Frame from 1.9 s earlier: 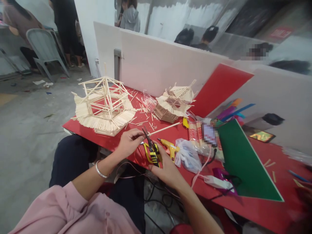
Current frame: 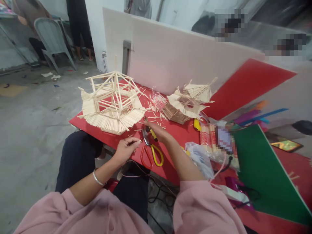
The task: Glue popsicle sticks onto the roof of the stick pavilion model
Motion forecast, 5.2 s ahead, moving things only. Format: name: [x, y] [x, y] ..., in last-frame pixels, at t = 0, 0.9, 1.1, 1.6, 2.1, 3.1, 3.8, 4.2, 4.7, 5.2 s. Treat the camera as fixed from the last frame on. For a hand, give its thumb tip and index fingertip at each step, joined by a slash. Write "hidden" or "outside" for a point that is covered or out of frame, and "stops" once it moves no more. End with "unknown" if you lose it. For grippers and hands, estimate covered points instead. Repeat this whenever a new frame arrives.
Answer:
yellow and black pliers: [151, 130] [142, 131] stops
red and yellow handled scissors: [149, 150] [150, 166] [141, 169] [132, 167] [132, 168] [134, 170] [145, 148] [147, 151] stops
yellow hot glue gun: [187, 153] [187, 153] [187, 153] [187, 153] [187, 153] [187, 153] [187, 153] [187, 153] [176, 146] [194, 134]
thin wooden stick: [136, 142] [117, 146] [118, 147] [110, 150] [110, 152] [112, 153] [118, 147] [112, 130] [98, 114] [104, 115]
left hand: [142, 142]/[140, 143] [122, 146]/[123, 147] [122, 147]/[123, 149] [119, 150]/[120, 154] [118, 152]/[119, 155] [118, 154]/[117, 161] [117, 145]/[124, 145] [114, 128]/[114, 129] [104, 112]/[103, 117] [105, 113]/[108, 116]
right hand: [143, 122]/[145, 128] [147, 169]/[148, 153] [136, 173]/[141, 156] [126, 170]/[132, 152] [128, 171]/[132, 155] [129, 174]/[133, 158] [149, 153]/[151, 146] [120, 131]/[114, 127] [176, 144]/[179, 139] [184, 143]/[185, 142]

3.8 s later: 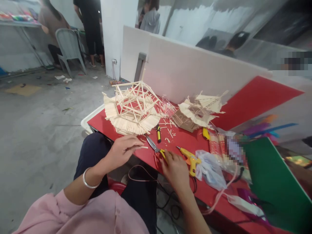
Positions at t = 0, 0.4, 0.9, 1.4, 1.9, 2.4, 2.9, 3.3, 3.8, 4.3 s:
yellow hot glue gun: [190, 159] [190, 159] [187, 153] [208, 142] [156, 97] [149, 94] [147, 93] stops
thin wooden stick: [141, 148] [139, 131] [127, 116] [131, 118] [128, 116] [128, 112] stops
left hand: [140, 145]/[146, 146] [143, 130]/[140, 131] [134, 115]/[130, 119] [134, 116]/[133, 119] [132, 113]/[134, 115] [131, 111]/[130, 117] stops
right hand: [162, 156]/[163, 150] [144, 133]/[139, 128] [189, 150]/[191, 146] [199, 149]/[198, 149] [149, 102]/[157, 92] [143, 99]/[150, 87] [141, 97]/[149, 87] [139, 96]/[147, 86] stops

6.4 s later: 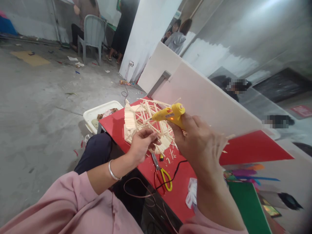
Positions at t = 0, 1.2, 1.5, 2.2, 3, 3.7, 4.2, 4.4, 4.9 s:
yellow hot glue gun: [170, 114] [169, 114] [172, 114] [172, 115] [193, 128] [190, 129] [191, 128] [189, 127] [187, 127]
thin wooden stick: [154, 130] [154, 130] [154, 130] [154, 130] [158, 128] stops
left hand: [161, 132]/[154, 135] [161, 133]/[154, 135] [162, 133]/[153, 136] [162, 133]/[154, 136] [166, 127]/[158, 130] [163, 124]/[158, 127] [164, 124]/[158, 127] [163, 122]/[157, 128] [163, 121]/[156, 127]
right hand: [171, 122]/[180, 111] [171, 122]/[179, 111] [174, 121]/[181, 112] [172, 123]/[178, 114] [192, 136]/[202, 126] [192, 137]/[202, 127] [192, 136]/[201, 128] [191, 136]/[199, 128] [190, 135]/[196, 125]

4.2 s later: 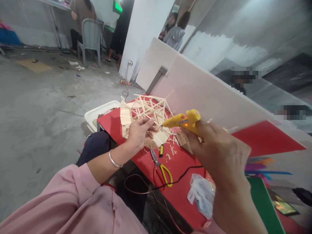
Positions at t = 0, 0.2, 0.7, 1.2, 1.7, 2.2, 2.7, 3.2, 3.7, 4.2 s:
yellow hot glue gun: [184, 120] [183, 120] [180, 120] [181, 120] [182, 120] [184, 120] [198, 127] [198, 128] [196, 128] [196, 125]
right hand: [186, 129]/[195, 120] [184, 128]/[193, 120] [183, 127]/[190, 117] [183, 128]/[191, 119] [184, 129]/[191, 118] [185, 129]/[194, 119] [199, 133]/[209, 126] [198, 133]/[210, 126] [195, 133]/[207, 125] [196, 133]/[203, 124]

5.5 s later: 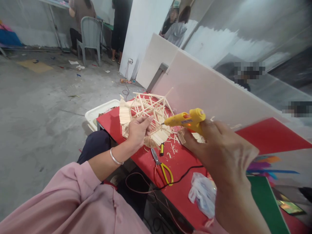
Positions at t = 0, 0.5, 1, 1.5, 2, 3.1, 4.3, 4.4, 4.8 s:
yellow hot glue gun: [188, 120] [187, 120] [187, 120] [186, 119] [182, 117] [166, 105] [167, 106] [167, 107] [164, 111]
left hand: [155, 115]/[150, 122] [155, 114]/[149, 121] [155, 115]/[149, 121] [154, 115]/[150, 122] [155, 117]/[151, 121] [149, 123]/[149, 120] [143, 122]/[144, 118] [143, 122]/[143, 119] [142, 122]/[141, 117]
right hand: [189, 128]/[199, 117] [189, 127]/[199, 120] [193, 127]/[194, 121] [195, 125]/[196, 120] [194, 123]/[195, 119] [174, 114]/[174, 104] [174, 115]/[175, 108] [175, 114]/[175, 107] [173, 117]/[171, 107]

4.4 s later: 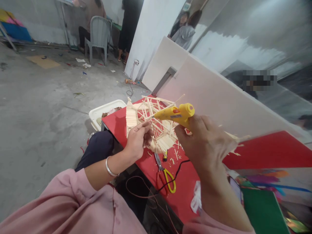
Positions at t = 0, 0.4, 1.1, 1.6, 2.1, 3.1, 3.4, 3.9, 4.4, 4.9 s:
yellow hot glue gun: [177, 114] [174, 118] [197, 125] [190, 128] [203, 202] [193, 184] stops
small stick pavilion model: [233, 143] [233, 143] [233, 143] [233, 143] [233, 143] [233, 143] [233, 143] [250, 152] [256, 152] hidden
left hand: [151, 127]/[150, 123] [150, 127]/[149, 121] [151, 127]/[148, 133] [142, 135]/[149, 135] [161, 180]/[163, 185] [165, 176]/[168, 175] [179, 175]/[188, 165] [177, 171]/[185, 168] [177, 171]/[183, 170] [184, 161]/[184, 159]
right hand: [185, 122]/[186, 114] [183, 125]/[182, 114] [201, 132]/[210, 126] [195, 137]/[204, 128] [194, 202]/[192, 199] [186, 191]/[180, 179] [211, 158]/[211, 152] [212, 142]/[215, 144] [218, 143]/[219, 144] [278, 166]/[269, 167]

